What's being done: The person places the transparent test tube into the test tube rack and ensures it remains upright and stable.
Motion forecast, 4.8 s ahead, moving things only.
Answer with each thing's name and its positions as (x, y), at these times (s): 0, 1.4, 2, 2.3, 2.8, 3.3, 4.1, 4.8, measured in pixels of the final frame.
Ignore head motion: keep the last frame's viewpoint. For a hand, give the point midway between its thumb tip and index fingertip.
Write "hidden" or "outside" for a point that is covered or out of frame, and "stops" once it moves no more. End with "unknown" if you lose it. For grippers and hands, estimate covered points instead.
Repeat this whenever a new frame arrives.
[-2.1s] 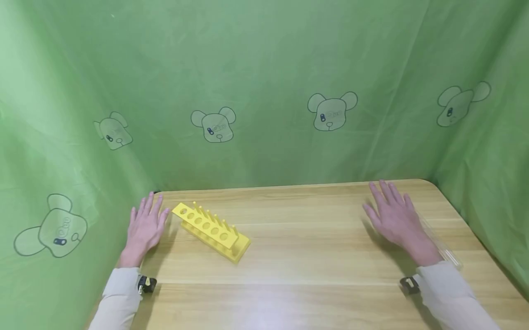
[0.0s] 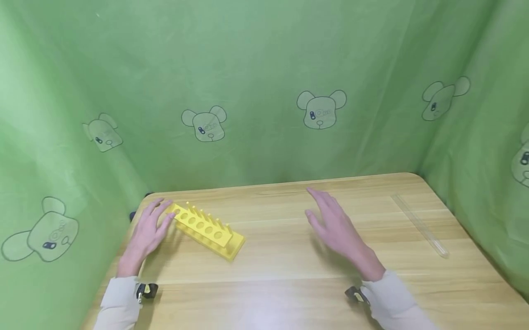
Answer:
left hand: (188, 207) (194, 214) stops
right hand: (320, 199) (286, 210) (277, 210) (270, 213) (257, 216) (247, 217) (231, 229) (225, 234)

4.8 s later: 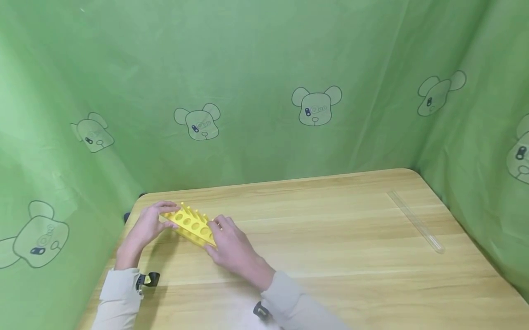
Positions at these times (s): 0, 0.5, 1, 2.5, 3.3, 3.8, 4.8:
yellow test tube rack: (201, 230) (201, 230) (201, 230) (199, 223) (200, 220) (202, 218) (205, 216)
right hand: (221, 234) (222, 233) (223, 234) (230, 225) (233, 219) (236, 216) (240, 209)

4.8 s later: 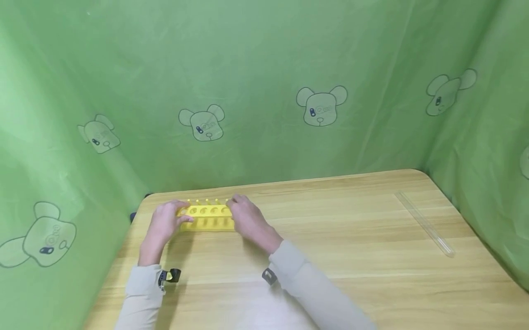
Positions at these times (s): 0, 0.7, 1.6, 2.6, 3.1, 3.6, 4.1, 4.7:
yellow test tube rack: (209, 216) (212, 214) (219, 212) (229, 211) (234, 210) (239, 209) (244, 209) (251, 208)
left hand: (205, 210) (208, 210) (215, 208) (226, 206) (231, 206) (235, 205) (240, 204) (246, 204)
right hand: (244, 210) (247, 206) (254, 203) (264, 202) (267, 201) (271, 201) (277, 200) (283, 199)

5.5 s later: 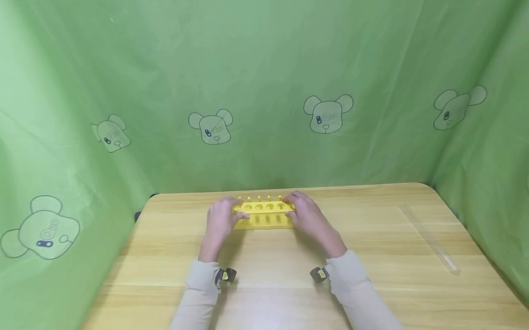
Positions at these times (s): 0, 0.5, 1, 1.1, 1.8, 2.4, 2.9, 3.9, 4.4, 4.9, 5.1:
yellow test tube rack: (264, 213) (269, 213) (276, 215) (277, 215) (281, 216) (284, 217) stops
left hand: (259, 208) (264, 209) (270, 210) (270, 210) (273, 211) stops
right hand: (297, 205) (302, 207) (308, 207) (309, 208) (314, 209) (317, 209) (317, 206) (367, 193) (386, 193) (397, 194) (402, 194)

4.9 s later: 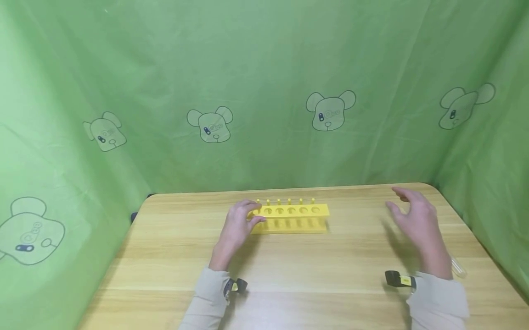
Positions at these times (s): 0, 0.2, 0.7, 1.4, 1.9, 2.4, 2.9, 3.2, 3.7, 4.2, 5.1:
transparent test tube: (435, 240) (435, 240) (435, 240) (435, 240) (435, 240) (435, 240) (433, 240) (433, 240) (433, 241) (434, 240) (440, 228)
right hand: (402, 194) (407, 194) (414, 198) (421, 205) (422, 211) (425, 215) (433, 220) (433, 222) (433, 223) (434, 223) (445, 208)

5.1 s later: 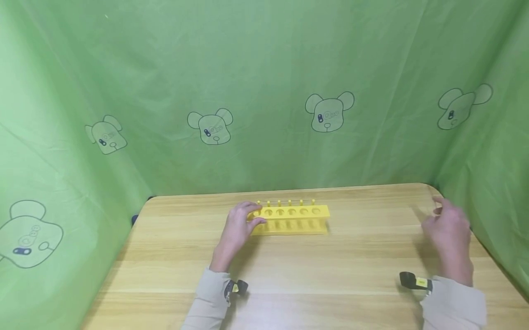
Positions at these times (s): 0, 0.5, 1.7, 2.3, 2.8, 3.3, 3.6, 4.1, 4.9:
transparent test tube: (440, 227) (440, 220) (439, 209) (439, 202) (431, 196) (426, 193) (423, 191) (419, 190) (405, 188)
right hand: (445, 208) (449, 203) (453, 191) (453, 183) (446, 179) (441, 178) (438, 177) (431, 174) (418, 172)

